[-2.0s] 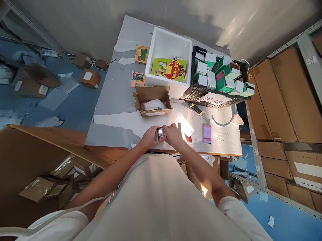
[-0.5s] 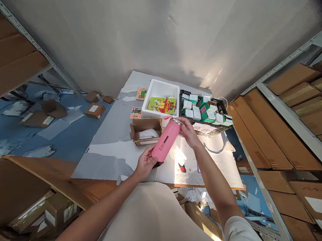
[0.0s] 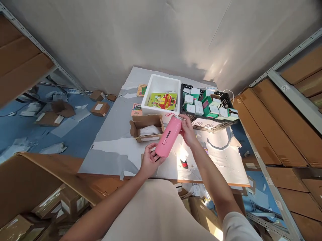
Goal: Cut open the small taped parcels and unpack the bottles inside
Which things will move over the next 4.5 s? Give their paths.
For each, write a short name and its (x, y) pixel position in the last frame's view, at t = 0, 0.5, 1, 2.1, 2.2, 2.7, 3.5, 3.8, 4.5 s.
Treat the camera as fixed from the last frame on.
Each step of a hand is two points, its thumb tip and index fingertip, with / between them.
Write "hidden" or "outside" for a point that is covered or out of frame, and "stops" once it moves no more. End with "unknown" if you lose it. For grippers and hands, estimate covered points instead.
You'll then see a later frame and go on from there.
pink bottle: (169, 137) (175, 140) (177, 141) (167, 148) (166, 151) (152, 159) hidden hidden hidden
green bottle box: (146, 159) (146, 159) (146, 159) (146, 159) (149, 161) (149, 161) (153, 158) (152, 157) (197, 124)
left hand: (164, 157)/(156, 145) (158, 148)/(169, 149) (163, 156)/(166, 152) (152, 170)/(145, 152) (154, 174)/(146, 151) (155, 167)/(153, 153) (151, 166)/(152, 158) (148, 163)/(153, 158) (144, 144)/(141, 134)
right hand: (183, 120)/(180, 117) (192, 127)/(188, 122) (201, 129)/(188, 123) (177, 150)/(178, 135) (174, 154)/(176, 140) (148, 169)/(152, 156) (155, 166)/(156, 158) (148, 167)/(149, 152) (205, 127)/(216, 115)

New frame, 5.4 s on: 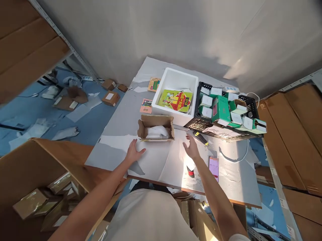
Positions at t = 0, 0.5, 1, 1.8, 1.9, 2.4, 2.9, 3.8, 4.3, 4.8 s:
open cardboard box: (156, 129) (153, 134) (193, 185) outside outside outside (201, 221) (201, 235) outside hidden
white wrapping sheet: (157, 133) (154, 137) (172, 179) outside outside hidden hidden (181, 190) outside hidden
right hand: (186, 141)/(189, 132) (165, 149)/(168, 141) (203, 222)/(213, 215) outside outside outside (204, 221)/(211, 214) (182, 212)/(186, 198) outside (202, 177)/(205, 168)

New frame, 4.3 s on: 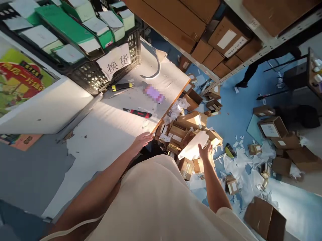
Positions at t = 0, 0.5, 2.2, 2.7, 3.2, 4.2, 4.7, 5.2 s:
taped parcel with white labels: hidden hidden hidden (115, 230) outside outside (25, 238) (28, 237)
left hand: (152, 138)/(150, 133) (86, 160)/(86, 157) (130, 231)/(133, 227) (126, 228)/(128, 220) outside outside (57, 240)/outside (75, 231)/(66, 238)
right hand: (199, 143)/(208, 140) (140, 111)/(137, 103) (119, 219)/(106, 233) (108, 231)/(101, 234) (108, 233)/(101, 236) outside (5, 223)/outside outside

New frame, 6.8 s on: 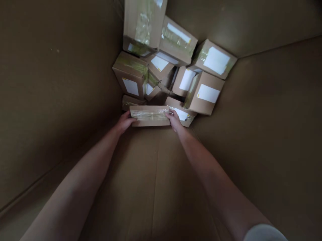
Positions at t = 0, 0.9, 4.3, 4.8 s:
parcel with glossy taped seam: (149, 115) hidden hidden outside
taped parcel with white labels: (144, 24) (144, 24) (140, 83) hidden

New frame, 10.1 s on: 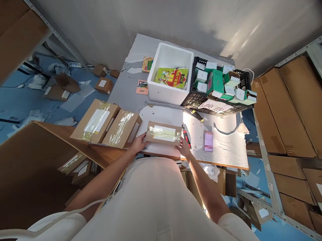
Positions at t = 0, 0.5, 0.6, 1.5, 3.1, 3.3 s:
red and black utility knife: (186, 137) (186, 137) (186, 137) (186, 137) hidden (162, 121)
left hand: (148, 142)/(148, 134) (150, 135)/(149, 136) (151, 132)/(151, 136) (150, 146)/(149, 138) (161, 140)/(162, 134) (159, 138)/(163, 134)
right hand: (175, 147)/(176, 137) (177, 140)/(177, 143) (178, 137)/(178, 144) (175, 151)/(176, 142) unknown

